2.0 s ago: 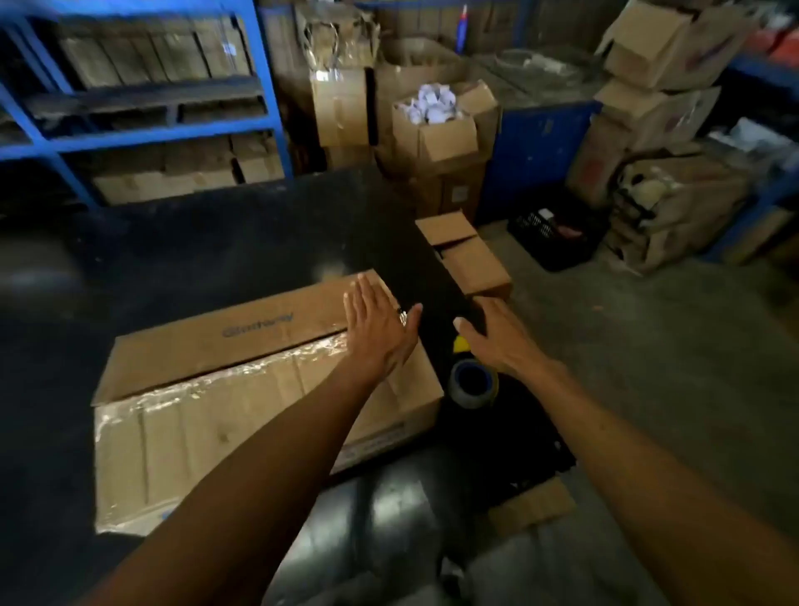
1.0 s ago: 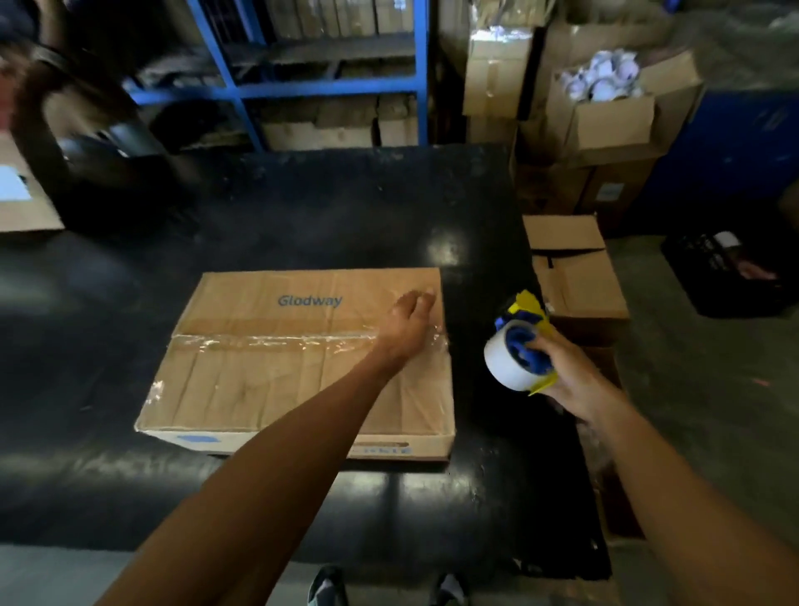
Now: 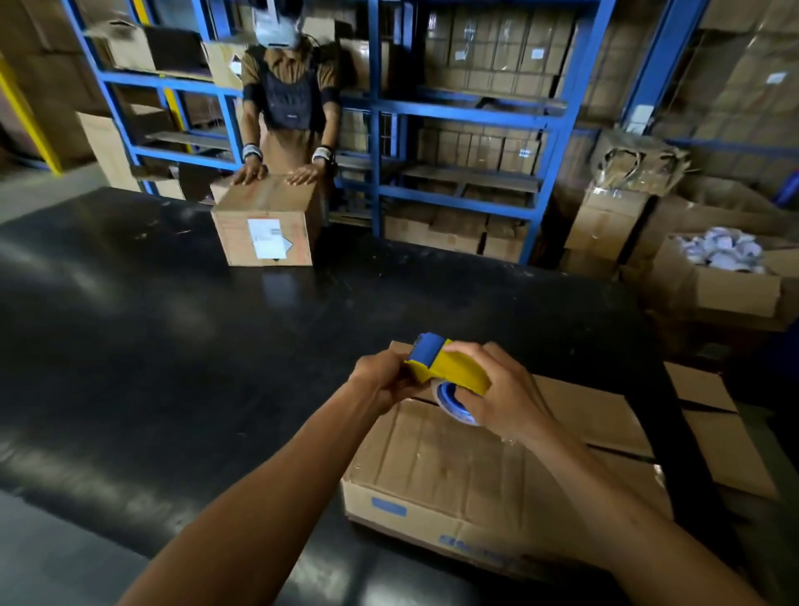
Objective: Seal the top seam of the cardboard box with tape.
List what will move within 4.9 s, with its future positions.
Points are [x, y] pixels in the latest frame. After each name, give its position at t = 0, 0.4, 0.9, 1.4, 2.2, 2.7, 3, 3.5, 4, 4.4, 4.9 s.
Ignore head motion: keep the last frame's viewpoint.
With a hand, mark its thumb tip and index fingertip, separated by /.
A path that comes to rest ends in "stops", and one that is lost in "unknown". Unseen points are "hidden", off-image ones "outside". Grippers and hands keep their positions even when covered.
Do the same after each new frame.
yellow and blue tape dispenser: [449, 375] [461, 386] [444, 399] [445, 401] [447, 404] [500, 422] [504, 423] [548, 437] [594, 444] [622, 457] [661, 464]
left hand: [410, 365]/[418, 366] [356, 359]/[364, 367] [355, 386]/[363, 392] [362, 392]/[339, 373] [411, 428]/[402, 389] [417, 429]/[405, 388] [478, 459]/[457, 400] [478, 462]/[460, 402] [569, 494]/[530, 426] [562, 493]/[533, 425] [618, 515]/[578, 438]
right hand: [461, 392]/[449, 345] [468, 404]/[454, 366] [446, 422]/[443, 389] [446, 418]/[438, 390] [439, 416]/[432, 387] [493, 431]/[476, 402] [494, 432]/[476, 403] [539, 449]/[514, 420] [582, 458]/[554, 427] [609, 468]/[582, 434] [643, 474]/[616, 442]

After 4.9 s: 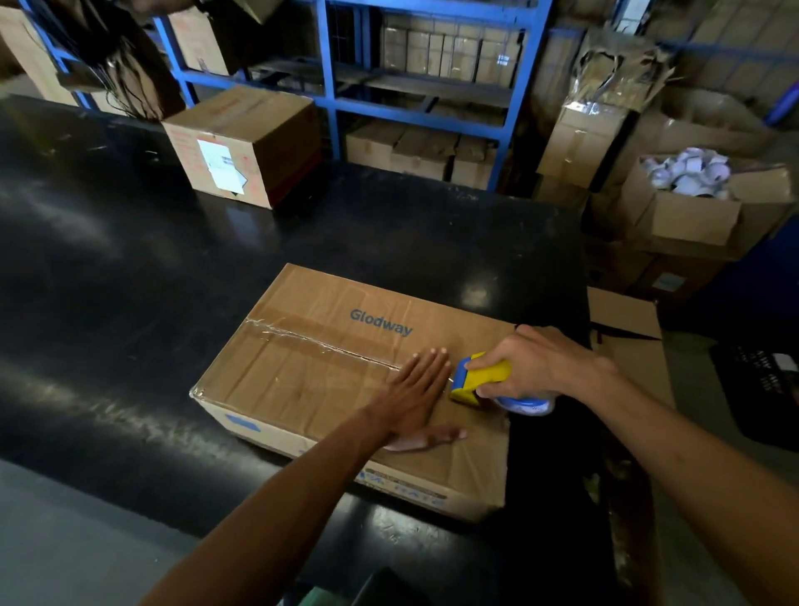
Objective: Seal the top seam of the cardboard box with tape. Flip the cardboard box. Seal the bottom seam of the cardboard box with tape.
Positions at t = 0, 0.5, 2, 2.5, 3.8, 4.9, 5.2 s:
yellow and blue tape dispenser: [492, 380] [533, 388] [549, 411] [579, 395] [361, 459] [371, 460] [374, 457]
Glodway cardboard box: [360, 381] [357, 378] [366, 364] [362, 364] [343, 378] stops
left hand: [459, 428]/[444, 358] [461, 429]/[447, 360] [516, 448]/[484, 368] [518, 404]/[466, 349] [318, 392]/[336, 410] [269, 421]/[270, 414] [271, 423]/[270, 414]
right hand: [476, 390]/[467, 360] [518, 397]/[504, 366] [539, 425]/[524, 393] [564, 393]/[565, 375] [348, 495]/[367, 424] [372, 504]/[361, 447] [378, 510]/[363, 453]

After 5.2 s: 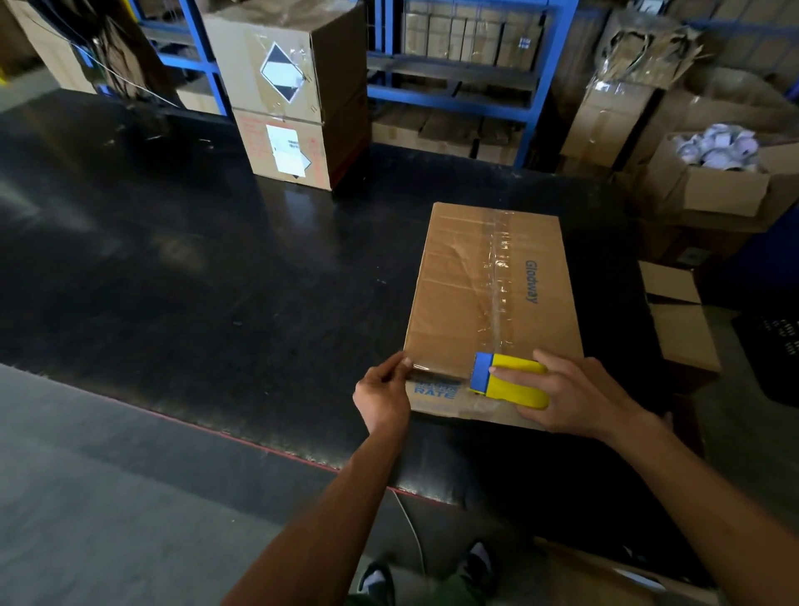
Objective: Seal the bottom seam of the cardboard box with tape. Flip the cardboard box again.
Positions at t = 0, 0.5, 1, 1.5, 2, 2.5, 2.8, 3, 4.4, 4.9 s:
yellow and blue tape dispenser: [512, 380] [511, 380] [510, 380] [573, 389] [571, 392] [626, 394] [627, 394] [633, 397] [651, 395] [643, 352]
Glodway cardboard box: [493, 310] [493, 310] [491, 309] [497, 311] [504, 311] [517, 311] [512, 310] [512, 311] [503, 307] [524, 308]
left hand: [408, 360]/[404, 354] [425, 375]/[421, 332] [423, 376]/[434, 349] [460, 384]/[473, 343] [502, 387]/[512, 354] [511, 390]/[519, 352] [551, 390]/[557, 357] [554, 391]/[558, 358] [598, 363]/[553, 325] [559, 375]/[516, 311]
right hand: [522, 420]/[499, 378] [518, 420]/[500, 380] [514, 409]/[500, 377] [582, 436]/[562, 388] [585, 433]/[561, 390] [638, 432]/[614, 388] [637, 432]/[614, 388] [640, 433]/[618, 388] [641, 412]/[638, 377] [634, 341]/[639, 317]

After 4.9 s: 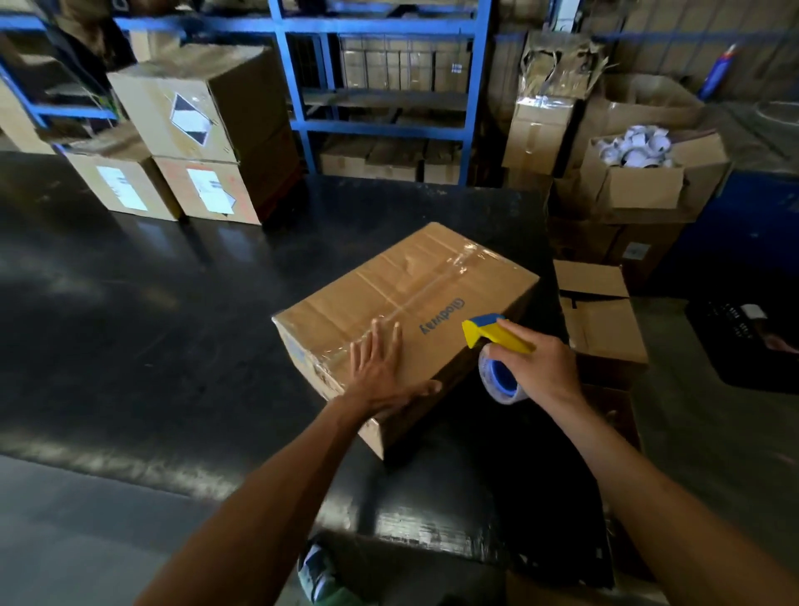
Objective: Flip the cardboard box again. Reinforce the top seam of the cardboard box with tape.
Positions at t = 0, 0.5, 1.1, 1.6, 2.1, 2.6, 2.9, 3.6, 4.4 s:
yellow and blue tape dispenser: [499, 354] [499, 340] [522, 333] [543, 346] [490, 337] [449, 341] [426, 343] [355, 362] [371, 384]
Glodway cardboard box: [399, 322] [410, 337] [389, 325] [381, 315] [408, 321] [384, 323] [376, 321] stops
left hand: [432, 385]/[396, 325] [374, 399]/[377, 322] [389, 369]/[400, 318] [480, 391]/[463, 333] [422, 395]/[433, 352] [370, 390]/[397, 356] [379, 340]/[387, 336] [332, 350]/[335, 352] [288, 376]/[287, 372]
right hand: [486, 345]/[497, 320] [490, 326]/[505, 305] [513, 314]/[526, 301] [540, 327]/[556, 313] [484, 320]/[498, 305] [439, 325]/[455, 306] [415, 339]/[436, 307] [353, 388]/[351, 341] [382, 424]/[360, 388]

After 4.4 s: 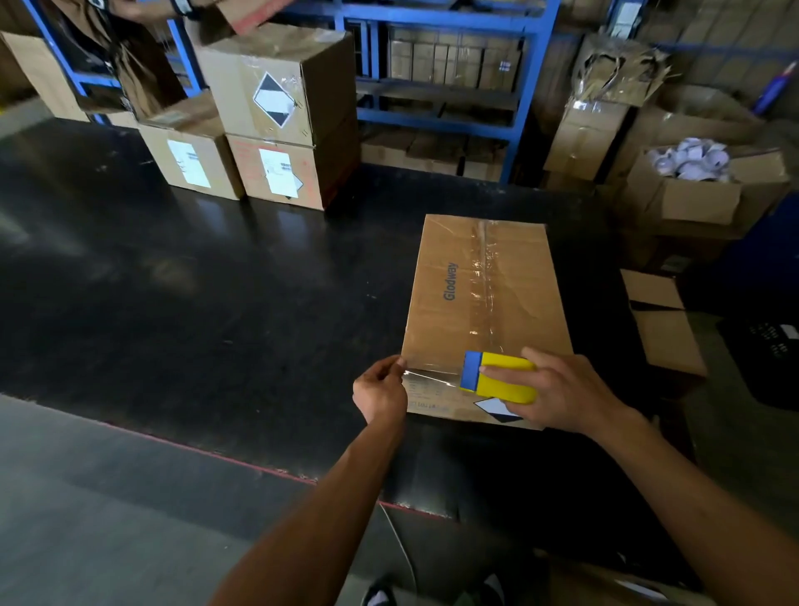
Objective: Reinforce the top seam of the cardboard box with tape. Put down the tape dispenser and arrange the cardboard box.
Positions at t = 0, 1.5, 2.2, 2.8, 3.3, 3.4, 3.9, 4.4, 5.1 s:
yellow and blue tape dispenser: [499, 377] [562, 386] [570, 384] [633, 392] [672, 391] [646, 387] [609, 404] [628, 401] [599, 415]
left hand: [403, 363]/[403, 359] [426, 378]/[442, 349] [493, 382]/[502, 355] [513, 387]/[513, 351] [539, 387]/[545, 354] [540, 387]/[546, 354] [546, 389]/[549, 356] [581, 365]/[547, 329] [582, 368]/[547, 331]
right hand: [513, 417]/[488, 381] [573, 429]/[552, 385] [570, 416]/[550, 385] [635, 428]/[609, 385] [662, 417]/[642, 384] [639, 416]/[620, 383] [601, 440]/[589, 405] [630, 391]/[626, 384] [599, 418]/[606, 428]

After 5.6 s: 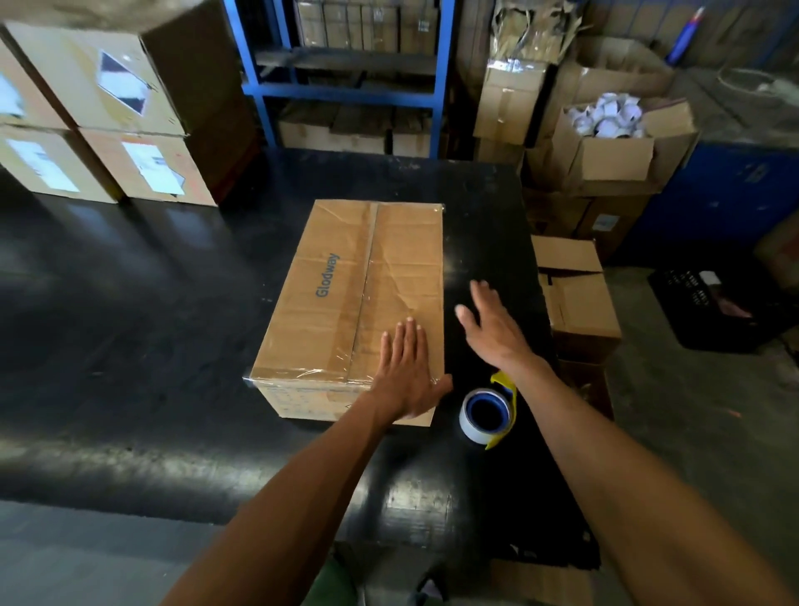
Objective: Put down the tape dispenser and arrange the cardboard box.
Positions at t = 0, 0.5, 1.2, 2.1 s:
Glodway cardboard box: [360, 306] [351, 302] [349, 289] [350, 277]
left hand: [452, 371]/[417, 323] [394, 392]/[347, 325] [297, 348]/[284, 297] [288, 321]/[291, 284]
right hand: [459, 306]/[475, 280] [392, 331]/[400, 309] [348, 333]/[373, 302] [370, 322]/[410, 286]

